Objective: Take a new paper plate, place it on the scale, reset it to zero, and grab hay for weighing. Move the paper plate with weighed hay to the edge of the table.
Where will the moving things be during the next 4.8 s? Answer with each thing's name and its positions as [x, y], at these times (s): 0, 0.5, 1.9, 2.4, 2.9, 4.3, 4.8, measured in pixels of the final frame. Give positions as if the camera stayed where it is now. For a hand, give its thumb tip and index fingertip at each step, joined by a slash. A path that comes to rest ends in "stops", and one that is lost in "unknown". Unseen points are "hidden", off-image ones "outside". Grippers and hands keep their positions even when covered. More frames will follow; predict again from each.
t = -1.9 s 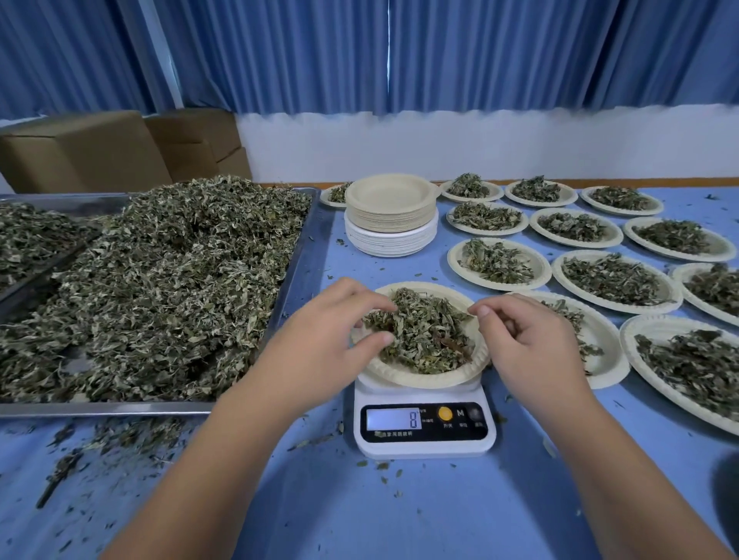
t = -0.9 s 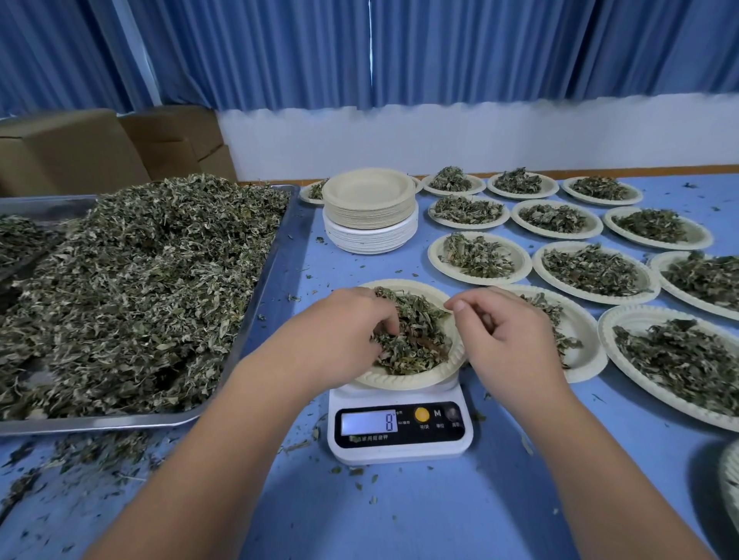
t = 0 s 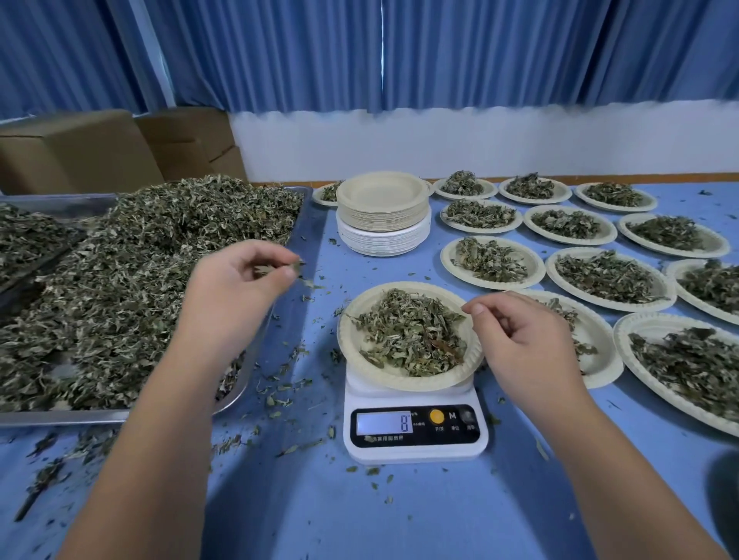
beige paper plate: [410, 336] [410, 336] [409, 336] [414, 328] [515, 311] outside outside
left hand: [297, 270]/[303, 262] [249, 284]/[254, 280] [362, 284]/[348, 297] [368, 280]/[366, 304] [433, 265]/[456, 283] [719, 321]/[733, 307] [703, 319]/[720, 306]
right hand: [476, 307]/[459, 314] [475, 308]/[458, 315] [486, 316]/[476, 335] [487, 312]/[485, 328] [595, 310]/[568, 301] outside outside

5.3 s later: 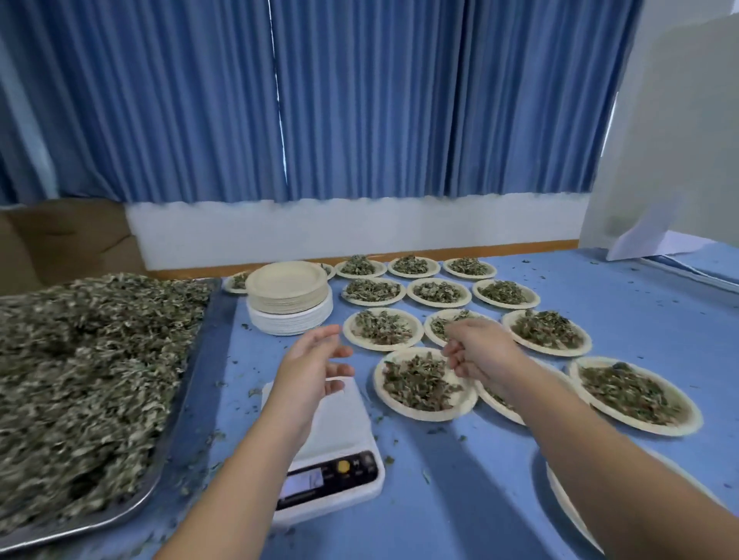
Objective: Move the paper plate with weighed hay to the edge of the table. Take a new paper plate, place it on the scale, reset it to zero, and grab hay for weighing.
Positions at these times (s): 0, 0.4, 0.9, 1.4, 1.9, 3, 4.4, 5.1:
beige paper plate: [286, 279] [286, 279] [286, 279] [277, 279] [278, 276] [265, 262] [307, 406] [315, 406]
left hand: [340, 338]/[348, 329] [234, 377]/[243, 363] [242, 377]/[251, 367] [244, 375]/[250, 367] [247, 376]/[254, 367] [248, 376]/[254, 366] [229, 364]/[245, 363] [198, 395]/[178, 384]
right hand: [452, 332]/[449, 335] [322, 328]/[324, 333] [271, 291]/[277, 288] [279, 293]/[279, 299] [287, 292]/[284, 291] [275, 278]/[272, 282] [331, 354]/[332, 369] [361, 343]/[375, 369]

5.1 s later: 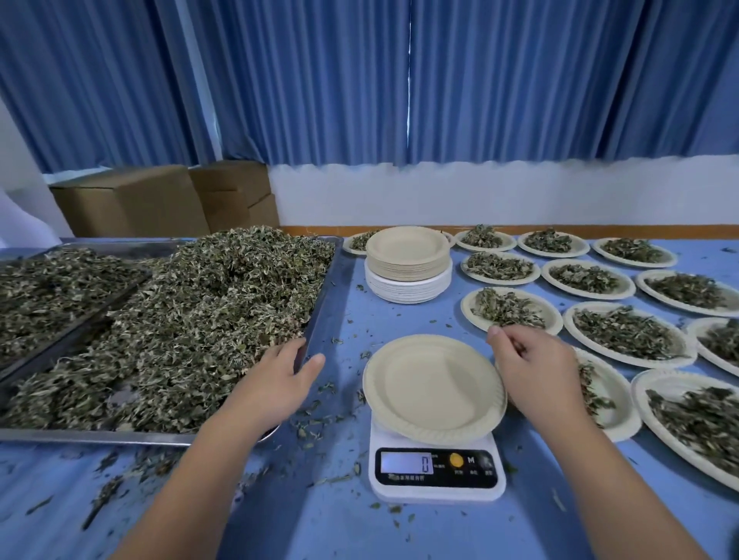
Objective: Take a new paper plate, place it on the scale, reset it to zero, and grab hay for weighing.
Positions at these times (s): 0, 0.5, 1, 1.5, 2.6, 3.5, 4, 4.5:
handful of hay: hidden hidden hidden [259, 387] [451, 399] [437, 396] stops
left hand: [322, 350]/[305, 334] [303, 389]/[288, 391] [300, 415]/[279, 388] [286, 384]/[277, 391] [477, 360]/[466, 343] [293, 339]/[307, 316] [271, 362]/[290, 357] [282, 334]/[281, 320]
right hand: [494, 329]/[509, 363] [501, 328]/[508, 357] [498, 329]/[504, 356] [495, 329]/[503, 352] [498, 322]/[502, 348] [500, 324]/[503, 349] stops

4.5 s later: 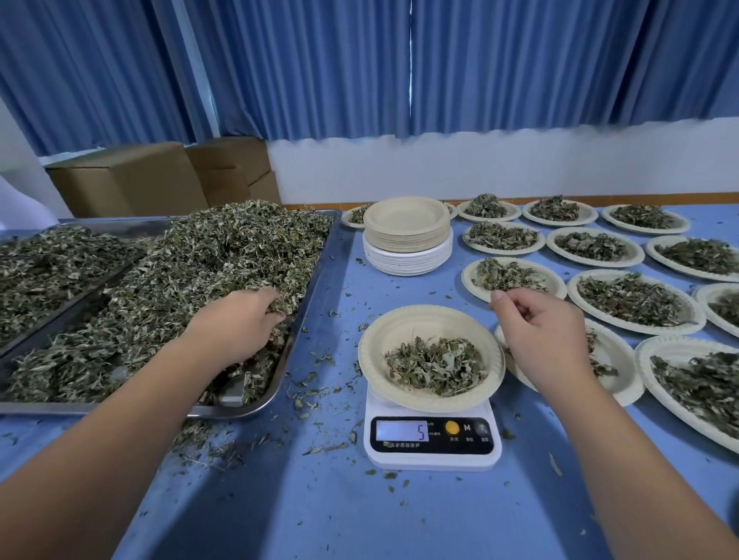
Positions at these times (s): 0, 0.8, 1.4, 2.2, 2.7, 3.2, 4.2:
beige paper plate: [431, 357] [431, 357] [431, 357] [431, 357] [431, 357] [431, 357] [515, 346]
pinch of hay: hidden [260, 307] [380, 278] hidden hidden hidden hidden
left hand: [277, 307]/[276, 293] [244, 310]/[261, 301] [367, 268]/[391, 269] [274, 310]/[300, 289] [269, 335]/[282, 344] [285, 319]/[293, 316] [438, 329]/[444, 340]
right hand: [497, 293]/[503, 322] [496, 295]/[502, 324] [498, 292]/[503, 320] [498, 291]/[502, 320] [497, 292]/[499, 321] [499, 294]/[503, 322] [597, 352]/[581, 362]

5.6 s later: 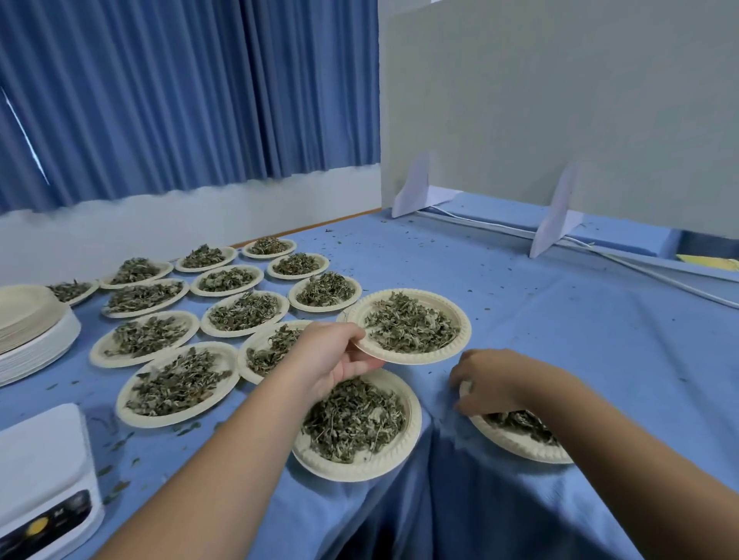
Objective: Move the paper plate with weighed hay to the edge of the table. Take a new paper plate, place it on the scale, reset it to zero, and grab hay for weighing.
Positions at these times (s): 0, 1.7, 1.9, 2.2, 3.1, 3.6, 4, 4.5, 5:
beige paper plate: [404, 326] hidden [466, 365] [464, 365] hidden hidden hidden hidden hidden
beige paper plate: [16, 309] [16, 309] [16, 309] [16, 309] [16, 309] [16, 309] [11, 309] [5, 311] outside
right hand: [457, 404]/[448, 391] [533, 350]/[520, 357] [534, 352]/[525, 362] [502, 334]/[487, 342] [82, 362]/[100, 372] outside outside outside outside

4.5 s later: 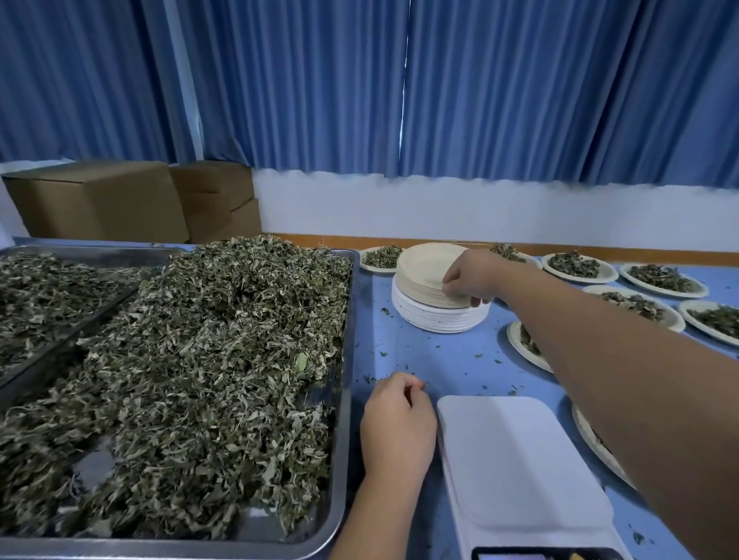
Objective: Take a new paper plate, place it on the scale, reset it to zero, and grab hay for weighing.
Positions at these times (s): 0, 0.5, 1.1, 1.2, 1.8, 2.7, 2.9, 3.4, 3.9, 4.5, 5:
beige paper plate: [436, 264] [439, 260] [469, 312] [481, 340] [498, 423] [515, 444] stops
handful of hay: hidden hidden hidden hidden hidden hidden hidden hidden hidden [317, 436] [496, 386]
left hand: [410, 388]/[426, 383] [411, 387]/[427, 383] [405, 388]/[421, 381] [400, 380]/[417, 372] [423, 390]/[431, 391] [374, 393]/[331, 414] [371, 399]/[327, 447] [368, 443]/[315, 435] [362, 438]/[316, 483] [348, 416]/[324, 456] [537, 370]/[512, 394]
right hand: [455, 287]/[454, 298] [450, 274]/[451, 285] [505, 350]/[495, 349] [528, 391]/[511, 384] [591, 493]/[567, 491] [585, 429]/[581, 449] [589, 426]/[584, 445] [595, 422]/[597, 446] [598, 421]/[597, 444] [603, 419]/[600, 440] [603, 418]/[591, 432]

